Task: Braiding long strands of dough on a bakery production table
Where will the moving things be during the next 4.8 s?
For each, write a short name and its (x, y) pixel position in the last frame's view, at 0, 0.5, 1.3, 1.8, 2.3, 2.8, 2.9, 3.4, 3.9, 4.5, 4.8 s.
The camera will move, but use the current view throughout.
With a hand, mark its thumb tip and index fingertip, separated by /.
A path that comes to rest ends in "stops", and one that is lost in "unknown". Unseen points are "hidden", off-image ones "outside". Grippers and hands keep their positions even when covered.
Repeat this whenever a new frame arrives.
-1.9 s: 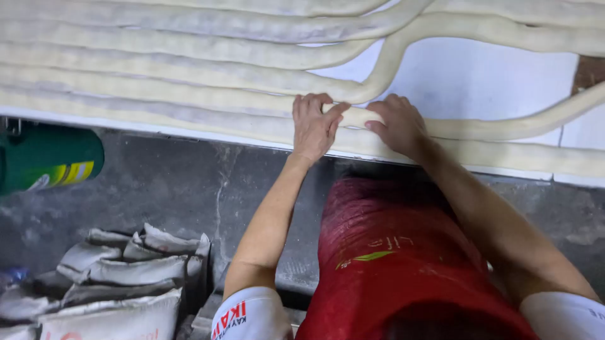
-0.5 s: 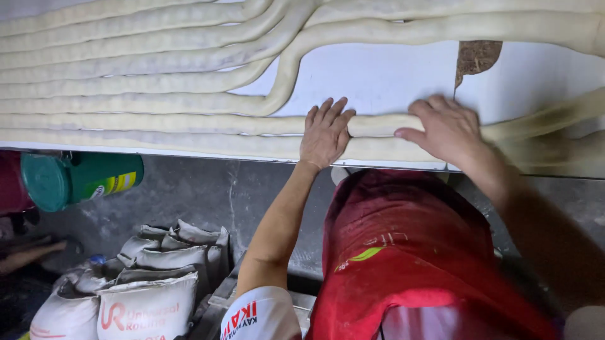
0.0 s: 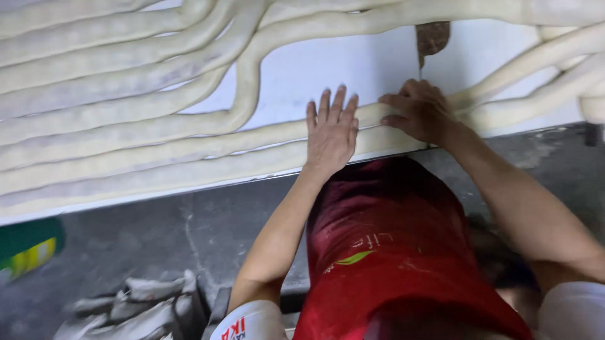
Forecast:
long dough strand: (274, 135) (296, 139) (339, 124) (365, 122) (348, 117) (344, 121) (334, 119) (289, 131) (295, 120) (305, 117) (265, 128)
left hand: (355, 121)/(357, 99) (383, 119)/(383, 99) (423, 110)/(426, 87) (462, 103)/(460, 87) (469, 99)/(463, 85) (421, 110)/(412, 97) (424, 108)/(417, 95) (372, 123)/(370, 106) (335, 87)/(333, 65) (357, 58)/(335, 23) (350, 83)/(334, 51)
right hand: (385, 121)/(383, 100) (444, 112)/(462, 89) (496, 106)/(493, 73) (490, 99)/(487, 77) (498, 88)/(492, 67) (475, 53)/(465, 38) (442, 58)/(447, 71) (411, 67)/(405, 59) (356, 84)/(344, 69) (403, 80)/(404, 68) (403, 81)/(403, 71)

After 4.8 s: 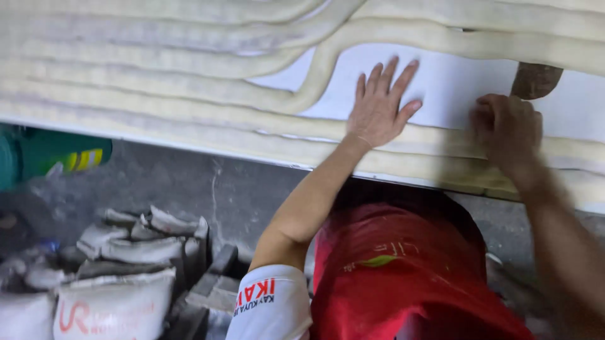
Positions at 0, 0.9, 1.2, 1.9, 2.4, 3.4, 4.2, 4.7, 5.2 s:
long dough strand: (321, 129) (256, 123) (313, 120) stops
long dough strand: (307, 94) (307, 94) (307, 94) (307, 96) (279, 109) (268, 103) (260, 98) (258, 99) (283, 101)
left hand: (420, 102)/(414, 62) (312, 93)/(303, 49) (287, 77)/(258, 45) (323, 47)/(310, 7) (220, 66)/(202, 39) (260, 101)/(240, 73) (318, 104)/(321, 87) (321, 106)/(327, 92) (347, 110)/(357, 94)
right hand: (478, 113)/(481, 102) (348, 103)/(347, 98) (349, 102)/(349, 107) (337, 58)/(343, 17) (342, 75)/(354, 60) (284, 107)/(285, 89) (362, 120)/(382, 96) (339, 111)/(340, 90) (401, 117)/(408, 96)

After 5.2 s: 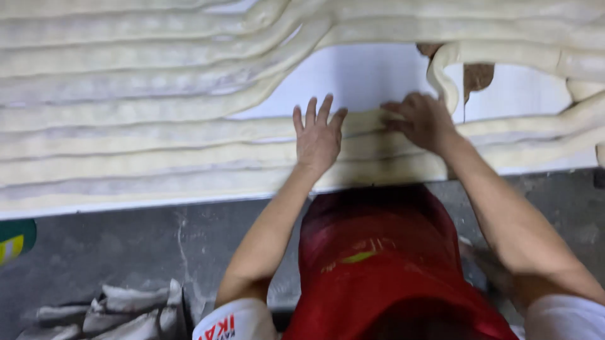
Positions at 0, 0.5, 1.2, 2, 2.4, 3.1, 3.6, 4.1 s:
long dough strand: (274, 128) (323, 128) (321, 125) (384, 122) (357, 123) (411, 119) (445, 113) (453, 110)
left hand: (339, 127)/(345, 111) (382, 126)/(381, 99) (392, 122)/(398, 96) (455, 113)/(454, 95) (450, 116)/(451, 99) (491, 112)/(493, 92) outside outside/(603, 68)
right hand: (388, 125)/(388, 106) (464, 107)/(459, 100) (442, 119)/(438, 96) (515, 140)/(511, 113) (493, 116)/(485, 95) (588, 62)/(603, 40) (601, 67)/(589, 68) outside

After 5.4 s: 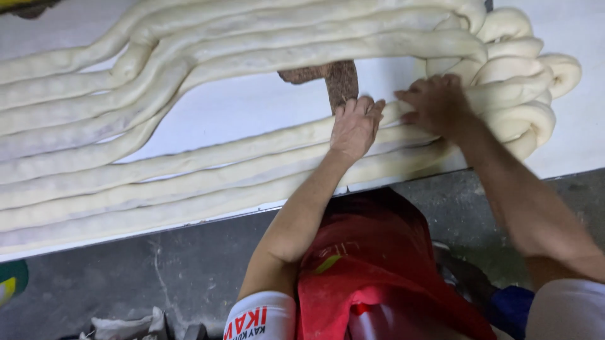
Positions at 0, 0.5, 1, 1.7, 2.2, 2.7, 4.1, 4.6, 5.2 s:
long dough strand: (263, 144) (251, 145) (231, 150) (220, 153) (218, 153) (196, 155) (161, 162) stops
left hand: (381, 119)/(384, 104) (328, 121)/(322, 99) (297, 135)/(295, 112) (263, 142)/(256, 120) (269, 144)/(262, 132) (227, 145)/(220, 130) (202, 119)/(182, 88) (157, 134)/(134, 107) (111, 111)/(78, 97)
right hand: (402, 119)/(400, 97) (366, 83)/(364, 76) (338, 79)/(335, 55) (322, 80)/(327, 61) (288, 110)/(277, 103) (258, 105)/(253, 97) (263, 117)/(270, 117) (268, 122)/(266, 111) (261, 118)/(261, 109)

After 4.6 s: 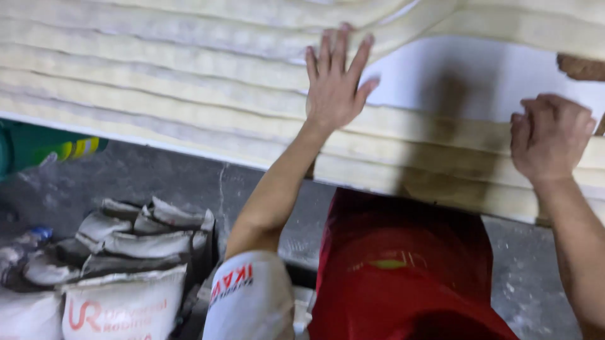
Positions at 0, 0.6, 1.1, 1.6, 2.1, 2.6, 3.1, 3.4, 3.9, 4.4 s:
long dough strand: (298, 77) (298, 77) (385, 42) (323, 72) (317, 78) (347, 85) (313, 78) (328, 77) (367, 84) (425, 89)
left hand: (378, 81)/(368, 38) (359, 39)/(316, 3) outside (286, 62)/(269, 36) (316, 75)/(300, 46) (335, 87)/(345, 71) (372, 86)/(379, 66) (386, 93)/(399, 74) (447, 96)/(458, 67) (460, 97)/(471, 67)
right hand: (519, 116)/(523, 102) (525, 111)/(529, 99) (401, 55)/(408, 14) (376, 107)/(382, 70) (333, 85)/(336, 56) (366, 90)/(364, 74) (406, 103)/(414, 79) (424, 105)/(433, 83) (500, 114)/(526, 86) (492, 101)/(488, 78)

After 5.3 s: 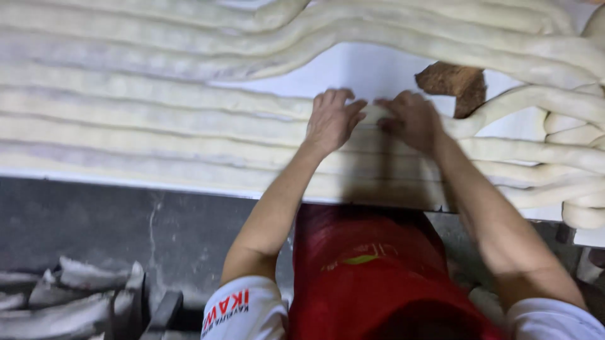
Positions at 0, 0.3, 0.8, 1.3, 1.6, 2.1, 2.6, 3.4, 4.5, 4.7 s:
long dough strand: (288, 109) (298, 111) (345, 117) (345, 113) (339, 113) (351, 113) (370, 112) (389, 115) (377, 114) (370, 116)
left hand: (363, 118)/(364, 105) (361, 116)/(366, 99) (413, 122)/(420, 101) (416, 117)/(417, 103) (414, 118)/(418, 100) (456, 122)/(467, 101) (461, 123)/(465, 110) (487, 124)/(486, 110) (480, 127)/(479, 114) (428, 119)/(432, 98)
right hand: (379, 123)/(380, 103) (404, 124)/(400, 104) (442, 137)/(451, 115) (428, 122)/(425, 105) (451, 127)/(451, 105) (482, 146)/(486, 115) (489, 125)/(486, 109) (569, 121)/(552, 104) (512, 125)/(508, 113) (510, 75)/(521, 64)

